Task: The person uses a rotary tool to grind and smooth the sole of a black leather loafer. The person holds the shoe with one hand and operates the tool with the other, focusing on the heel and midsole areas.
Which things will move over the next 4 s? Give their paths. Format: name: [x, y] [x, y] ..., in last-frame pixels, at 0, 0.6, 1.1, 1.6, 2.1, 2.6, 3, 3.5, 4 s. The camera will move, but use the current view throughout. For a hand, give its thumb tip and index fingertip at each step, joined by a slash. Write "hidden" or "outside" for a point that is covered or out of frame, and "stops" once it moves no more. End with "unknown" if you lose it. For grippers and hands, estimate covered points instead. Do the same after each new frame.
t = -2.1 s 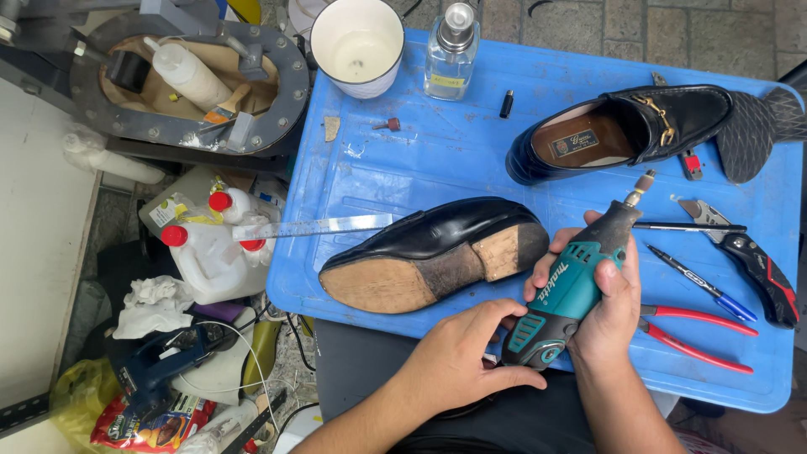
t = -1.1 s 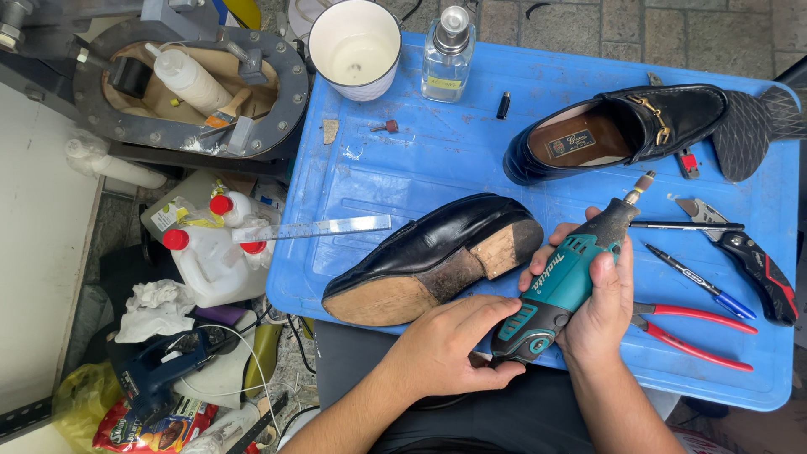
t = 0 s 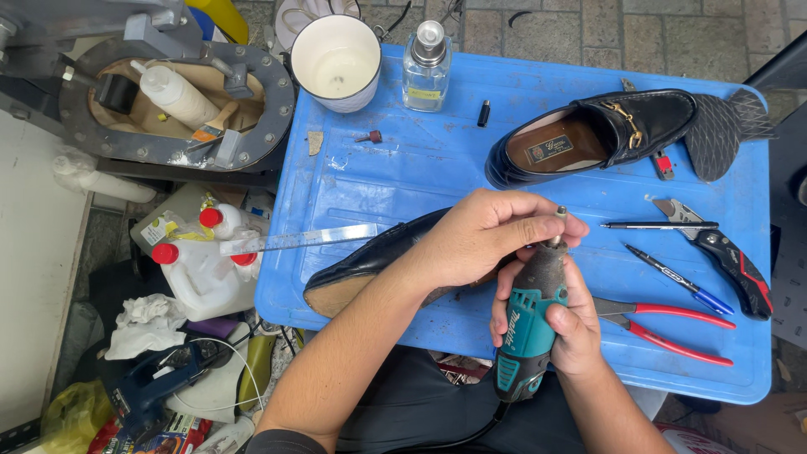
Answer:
black loafer with worn tan sole: [395, 260] [395, 260] [395, 260] [386, 268] [372, 262] [379, 251] [407, 241] [414, 239] [377, 241]
left hand: [557, 224]/[577, 228] [548, 217]/[564, 223] [391, 212]/[404, 233] [414, 304]/[409, 265] [387, 261]/[388, 234] [394, 280]/[377, 235] [432, 286]/[389, 247] [396, 146]/[383, 132] [356, 276]/[388, 196]
right hand: [558, 309]/[524, 245] [547, 307]/[513, 251] [549, 299]/[525, 246] [543, 282]/[523, 236] [546, 288]/[528, 241] [552, 286]/[534, 237] [552, 278]/[532, 233] [566, 295]/[539, 238] [576, 295]/[550, 238]

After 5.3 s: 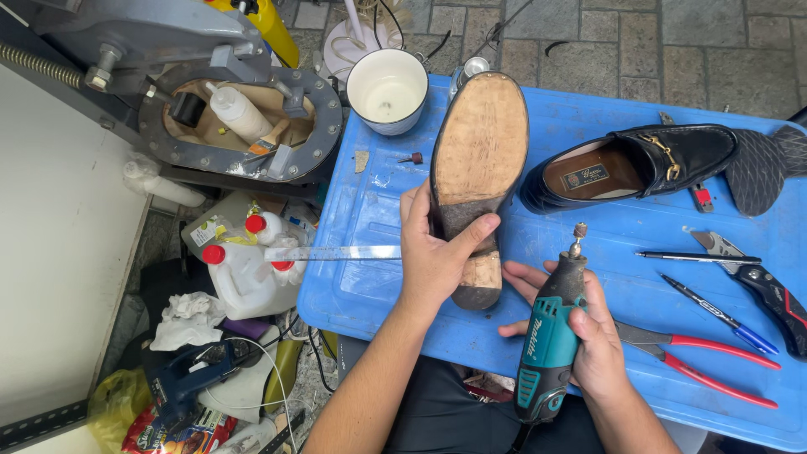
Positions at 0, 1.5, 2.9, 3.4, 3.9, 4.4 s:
teal Makita rotary tool: [552, 334] [568, 258] [527, 311] stops
black loafer with worn tan sole: [474, 189] [440, 222] [446, 229] stops
left hand: [496, 219]/[451, 170] [527, 357]/[497, 311] [451, 281]/[414, 207] stops
right hand: [580, 307]/[552, 262] [607, 216]/[600, 192] [492, 315]/[513, 256] stops

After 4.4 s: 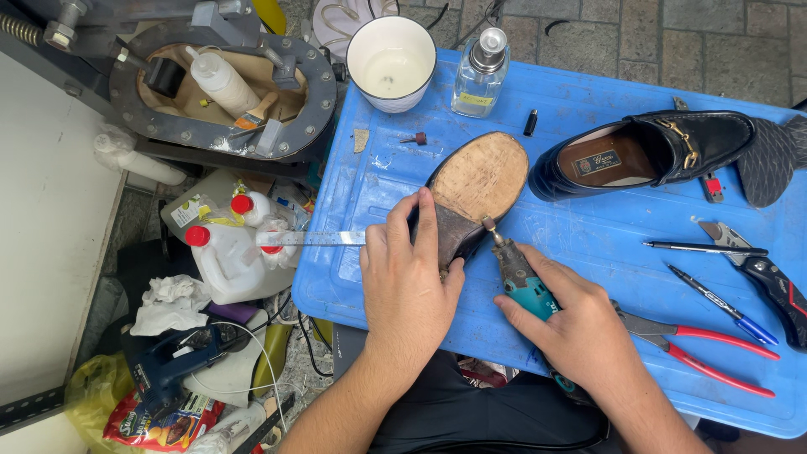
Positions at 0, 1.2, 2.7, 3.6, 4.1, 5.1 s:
teal Makita rotary tool: [532, 300] [548, 303] [531, 297] [525, 295] [553, 301] [584, 314]
black loafer with worn tan sole: [453, 214] [453, 220] [454, 215] [453, 216] [452, 217] [440, 227]
left hand: [458, 269]/[422, 192] [450, 272]/[428, 190] [449, 261]/[429, 183] [451, 260]/[430, 183] [444, 261]/[428, 184] [419, 238]/[425, 186]
right hand: [500, 306]/[520, 245] [514, 304]/[539, 245] [497, 297]/[523, 243] [491, 295]/[516, 240] [523, 294]/[549, 244] [590, 305]/[576, 249]

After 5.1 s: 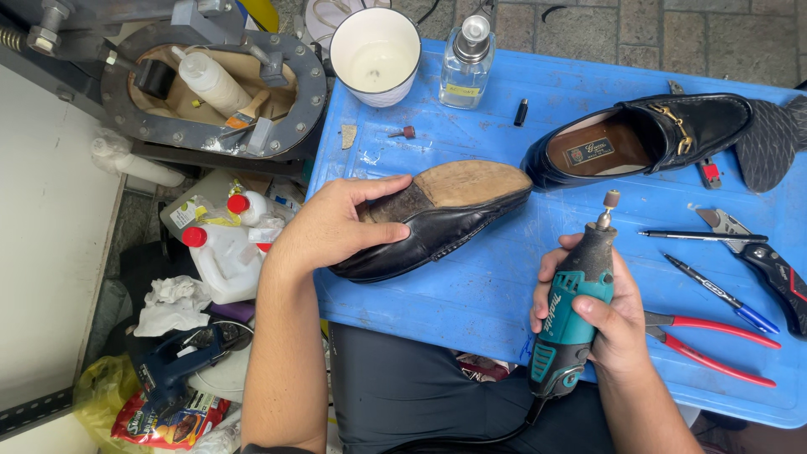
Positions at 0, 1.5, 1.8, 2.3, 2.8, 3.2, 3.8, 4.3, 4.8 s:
teal Makita rotary tool: [574, 308] [569, 311] [580, 311] [578, 312] [573, 308] [572, 311] [648, 264] [654, 261] [659, 261]
black loafer with worn tan sole: [426, 223] [437, 230] [435, 226] [443, 225] [442, 222] [441, 221] [449, 229] [454, 225] [454, 225]
metal ruler: [298, 234] [298, 234] [298, 234] [298, 234] [298, 234] [298, 234] [334, 230] [343, 228] [343, 228]
left hand: [405, 235]/[411, 181] [421, 269]/[424, 194] [437, 257]/[403, 184] [436, 261]/[435, 187] [440, 263]/[433, 186] [439, 262]/[430, 185] [447, 273]/[449, 225] [589, 350]/[564, 273] [585, 340]/[573, 295]
right hand: [579, 299]/[566, 241] [573, 301]/[556, 241] [593, 304]/[577, 242] [595, 300]/[581, 240] [588, 294]/[573, 236] [589, 296]/[573, 240] [697, 256]/[683, 217] [702, 247]/[689, 212] [709, 241]/[691, 210]

